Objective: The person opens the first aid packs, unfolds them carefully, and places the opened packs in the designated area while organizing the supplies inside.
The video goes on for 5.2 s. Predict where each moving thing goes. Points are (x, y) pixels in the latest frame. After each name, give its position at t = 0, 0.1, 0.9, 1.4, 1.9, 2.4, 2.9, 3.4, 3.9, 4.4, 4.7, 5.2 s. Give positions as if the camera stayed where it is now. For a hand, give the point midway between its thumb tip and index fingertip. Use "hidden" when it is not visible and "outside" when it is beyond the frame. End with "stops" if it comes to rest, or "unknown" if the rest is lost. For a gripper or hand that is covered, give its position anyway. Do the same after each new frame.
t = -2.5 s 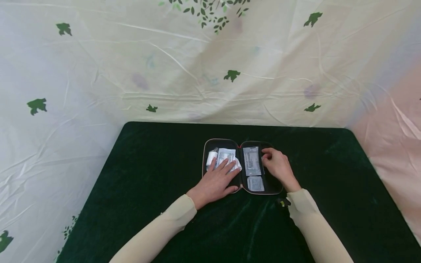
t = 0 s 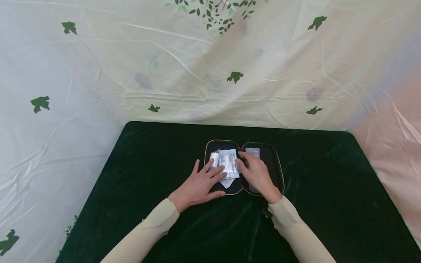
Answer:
long white sealed packet: (228, 164) (228, 164) (230, 163) (230, 162) (238, 160) (251, 159) (263, 157) (277, 157) (279, 157) (275, 157) (276, 157) (274, 160)
right hand: (238, 157) (238, 157) (236, 157) (236, 158) (245, 156) (259, 154) (273, 152) (287, 152) (290, 153) (285, 152) (286, 152) (284, 156)

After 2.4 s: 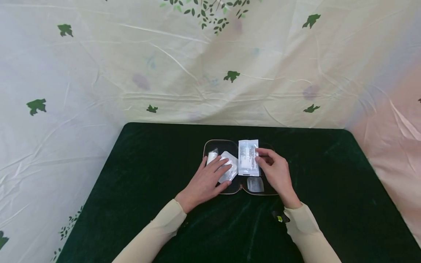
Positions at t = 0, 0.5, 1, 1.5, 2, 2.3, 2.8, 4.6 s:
long white sealed packet: (249, 158) (261, 156) (275, 156) (277, 157) (273, 156) (275, 156) (272, 159) (266, 160)
left hand: (232, 174) (241, 179) (241, 183) unknown
right hand: (257, 153) (271, 151) (285, 151) (287, 151) (283, 151) (284, 150) (282, 154) (271, 156)

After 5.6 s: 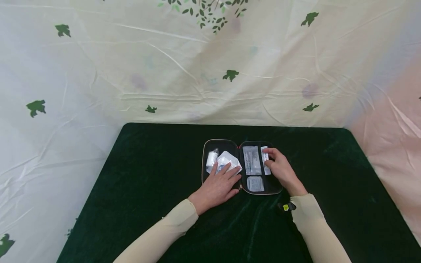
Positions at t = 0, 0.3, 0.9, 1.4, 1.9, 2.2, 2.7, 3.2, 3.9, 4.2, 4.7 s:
long white sealed packet: (259, 160) (257, 158) (251, 156) (246, 157) (245, 158) (243, 158) (243, 158) (243, 158) (243, 158) (243, 158) hidden
square white gauze packet: (228, 162) (228, 162) (228, 162) (228, 162) (228, 162) (228, 162) (228, 162) (223, 168) (232, 164) (241, 160) (251, 159)
blue tape roll in clear wrapper: hidden hidden (222, 168) (222, 168) (222, 168) (222, 168) (222, 168) (222, 168) (230, 165) (239, 161) (251, 160)
right hand: (264, 155) (265, 153) (265, 153) (263, 152) (263, 152) (262, 152) (256, 154) (241, 160) (249, 155) (259, 152) (267, 150)

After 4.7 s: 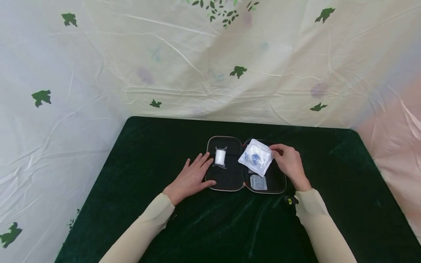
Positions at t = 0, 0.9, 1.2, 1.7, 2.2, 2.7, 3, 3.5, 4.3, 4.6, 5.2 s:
wrapped white bandage roll: (220, 157) (220, 157) (220, 157) (218, 157) (218, 159) (222, 154) (226, 152) (224, 153) (217, 160) (216, 162) (216, 170)
right hand: (272, 149) (240, 146) (229, 146) (220, 151) (220, 156) (226, 151) (228, 149) (226, 149) (219, 157) (218, 159) (217, 162)

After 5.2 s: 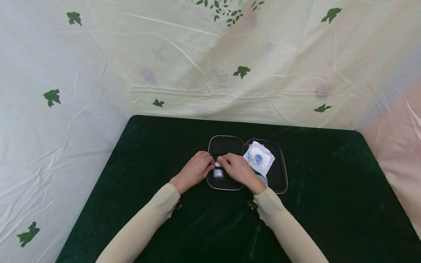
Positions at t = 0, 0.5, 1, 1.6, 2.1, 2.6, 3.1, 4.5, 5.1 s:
blue tape roll in clear wrapper: (259, 159) (259, 159) (259, 159) (259, 159) (258, 159) (258, 159) (258, 159) (246, 152) (236, 154)
wrapped white bandage roll: (218, 169) (219, 173) (219, 175) (221, 179) stops
left hand: (215, 166) (215, 166) (215, 167) (216, 168) (223, 167) (229, 169) stops
right hand: (219, 161) (220, 161) (220, 161) (220, 162) (238, 153) (260, 150) (260, 158) (250, 149) (240, 150)

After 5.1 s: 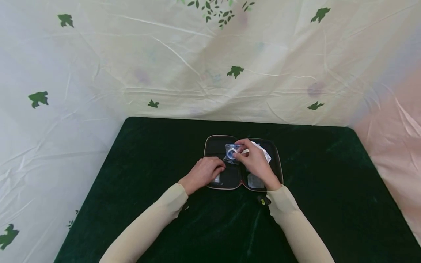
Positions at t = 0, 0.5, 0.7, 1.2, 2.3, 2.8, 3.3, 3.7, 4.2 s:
square white gauze packet: (259, 153) (259, 153) (259, 153) (259, 153) (259, 153) (259, 153) (248, 152) (249, 154) (250, 156)
blue tape roll in clear wrapper: (232, 153) (229, 157) (228, 158) (228, 164) (228, 176) stops
left hand: (226, 168) (225, 168) (225, 169) (225, 168) (227, 167) (227, 169) (220, 161) (218, 150) (218, 150)
right hand: (236, 149) (231, 151) (229, 154) (229, 160) (232, 161) (236, 156) (250, 152) (251, 156) (251, 159)

